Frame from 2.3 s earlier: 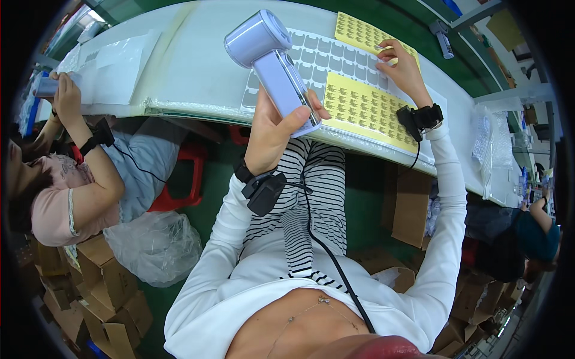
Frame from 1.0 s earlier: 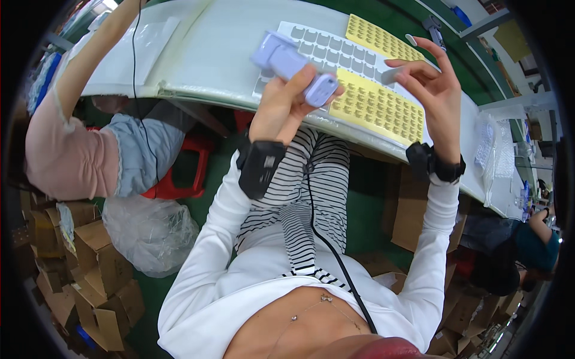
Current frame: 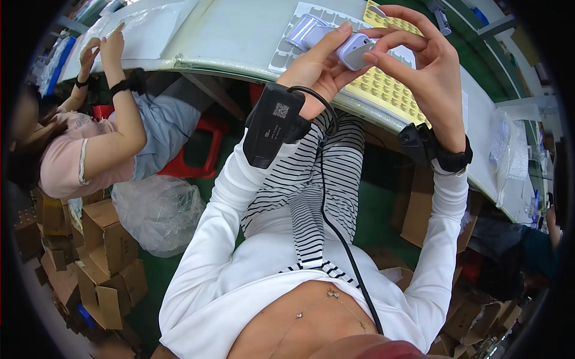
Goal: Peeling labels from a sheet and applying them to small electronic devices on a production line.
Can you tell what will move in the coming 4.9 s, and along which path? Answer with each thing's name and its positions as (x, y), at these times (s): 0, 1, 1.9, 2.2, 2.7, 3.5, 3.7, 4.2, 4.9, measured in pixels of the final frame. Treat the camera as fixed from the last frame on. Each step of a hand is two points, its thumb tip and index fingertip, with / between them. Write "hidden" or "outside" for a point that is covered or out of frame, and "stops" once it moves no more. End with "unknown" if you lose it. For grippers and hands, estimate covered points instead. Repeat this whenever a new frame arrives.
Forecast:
lavender handheld fan: (329, 41) (241, 10) (221, 19) stops
lavender handheld fan: (440, 18) (440, 18) (440, 18) (440, 18) (440, 18) (440, 18) (440, 18) outside (310, 23)
small clear printed label: hidden hidden (399, 75) (399, 75) (400, 74) (410, 42) (405, 44) (389, 52) (345, 75)
left hand: (342, 28)/(351, 31) (245, 9)/(248, 26) (385, 96)/(388, 77) (385, 95)/(389, 78) (384, 95)/(387, 79) (382, 96)/(387, 78) (380, 100)/(386, 84) (378, 74)/(378, 51) (296, 29)/(328, 46)
right hand: (372, 53)/(385, 10) (415, 57)/(415, 55) (405, 70)/(405, 73) (402, 71)/(402, 72) (404, 74)/(404, 75) (415, 32)/(412, 19) outside outside (364, 71)/(362, 65)

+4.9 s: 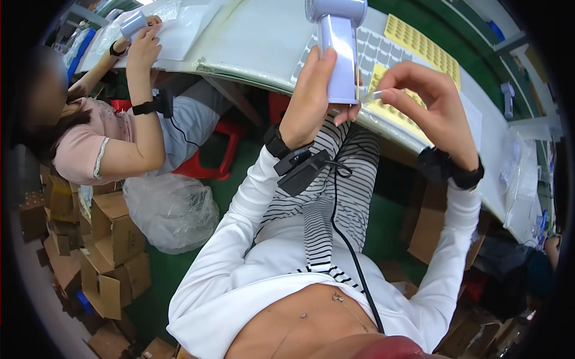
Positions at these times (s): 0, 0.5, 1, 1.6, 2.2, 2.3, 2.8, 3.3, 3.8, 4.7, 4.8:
lavender handheld fan: (339, 45) (368, 66) (365, 65) (326, 53) (313, 52) (310, 52) (293, 57) (307, 50) (307, 52) (306, 53) (300, 55)
gray sticker: hidden hidden hidden (420, 81) (420, 81) (415, 74) (417, 57) (333, 67) (333, 70) (325, 66) (321, 66)
left hand: (323, 47)/(353, 65) (360, 63)/(374, 73) (360, 64)/(372, 75) (346, 83)/(348, 60) (336, 83)/(339, 60) (332, 80)/(334, 59) (311, 76)/(317, 59) (316, 35)/(325, 36) (319, 36)/(328, 36) (315, 42)/(323, 41) (304, 41)/(313, 39)
right hand: (386, 95)/(384, 88) (383, 104)/(391, 98) (379, 99)/(382, 91) (417, 68)/(419, 53) (412, 66)/(414, 49) (413, 63)/(416, 45) (425, 60)/(427, 38) (346, 69)/(355, 5) (347, 70)/(354, 8) (330, 51)/outside (329, 42)/outside

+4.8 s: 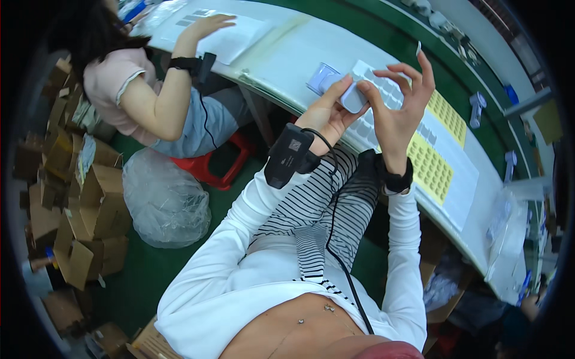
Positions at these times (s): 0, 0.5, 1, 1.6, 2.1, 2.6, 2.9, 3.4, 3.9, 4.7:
lavender handheld fan: (337, 87) (287, 40) (281, 40) stops
lavender handheld fan: (476, 109) (476, 109) (476, 109) (463, 93) (395, 100) (407, 114) (407, 119) stops
left hand: (342, 77)/(349, 77) (295, 43)/(282, 51) (338, 73)/(337, 62) (356, 93)/(361, 90) (393, 116)/(400, 114) (397, 122)/(397, 125) (399, 127)/(394, 126) stops
right hand: (362, 82)/(415, 54) (403, 99)/(422, 81) (459, 112)/(477, 92) (460, 98)/(484, 91) (408, 131)/(426, 108) (435, 143)/(434, 145) (433, 146)/(433, 148) stops

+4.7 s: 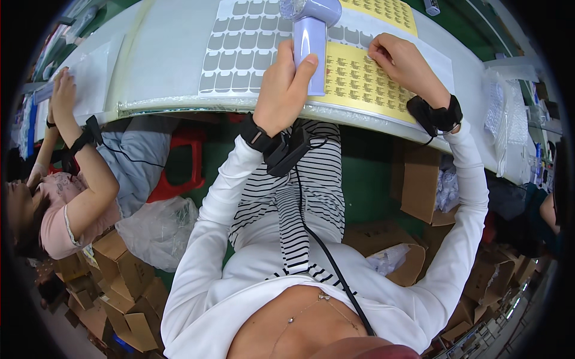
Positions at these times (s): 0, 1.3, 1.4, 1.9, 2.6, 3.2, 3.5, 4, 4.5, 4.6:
lavender handheld fan: (310, 42) (295, 36) (294, 35) (234, 30) (222, 29) (238, 31) (246, 23) (249, 29) stops
lavender handheld fan: (432, 5) (432, 5) (432, 5) (432, 5) (432, 5) outside outside (251, 42) (341, 38) (339, 37)
small clear printed label: (368, 57) (281, 125) (281, 121) hidden hidden hidden hidden hidden hidden hidden
left hand: (311, 57)/(303, 49) (286, 44)/(294, 42) (287, 43)/(294, 41) (258, 76)/(258, 42) (229, 54)/(247, 36) (256, 60)/(246, 43) (237, 36)/(227, 40) (291, 80)/(288, 58) (340, 66)/(330, 60) (338, 65)/(327, 61)
right hand: (374, 52)/(376, 52) (323, 79)/(325, 65) (322, 77)/(324, 64) (374, 24)/(373, 11) (356, 15)/outside outside outside (312, 97)/(353, 20) (387, 55)/(389, 59) (384, 56)/(388, 60)

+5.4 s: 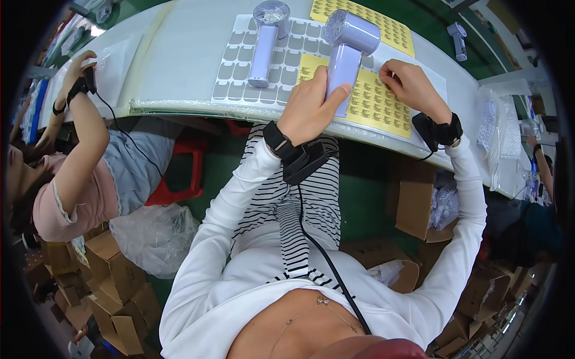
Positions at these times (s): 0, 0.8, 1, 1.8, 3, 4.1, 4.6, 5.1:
lavender handheld fan: (347, 59) (340, 59) (342, 59) (339, 59) (337, 58) stops
right hand: (387, 77)/(387, 77) (388, 81)/(389, 81) (387, 76)/(387, 76) (386, 79)/(388, 79) (389, 80)/(389, 79) (389, 78)/(390, 79) (366, 76)/(367, 74) (365, 76)/(365, 74)

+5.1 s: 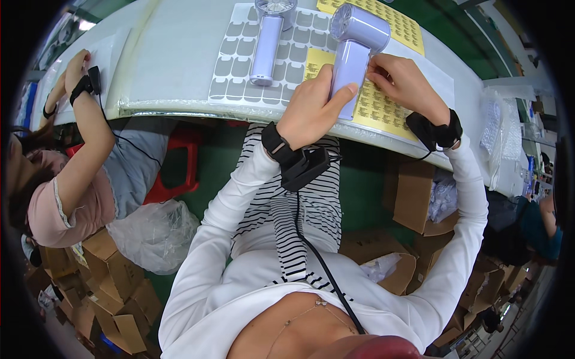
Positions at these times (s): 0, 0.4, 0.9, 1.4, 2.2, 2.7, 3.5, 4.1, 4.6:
lavender handheld fan: (353, 57) (349, 56) (351, 56) (350, 56) (349, 53) (344, 52) (347, 53) (348, 53) (335, 42)
left hand: (351, 85)/(337, 86) (349, 84)/(335, 82) (349, 84)/(335, 83) (348, 84)/(336, 84) (352, 80)/(334, 79) (348, 76)/(335, 75) (348, 76)/(337, 75) (349, 78)/(336, 78) (338, 70)/(336, 66)
right hand: (373, 74)/(373, 71) (375, 78)/(376, 77) (370, 73)/(371, 72) (372, 75)/(374, 74) (371, 72)/(374, 73) (371, 65)/(371, 67) (371, 63)/(372, 62) (370, 65)/(372, 64) (360, 81)/(365, 78)

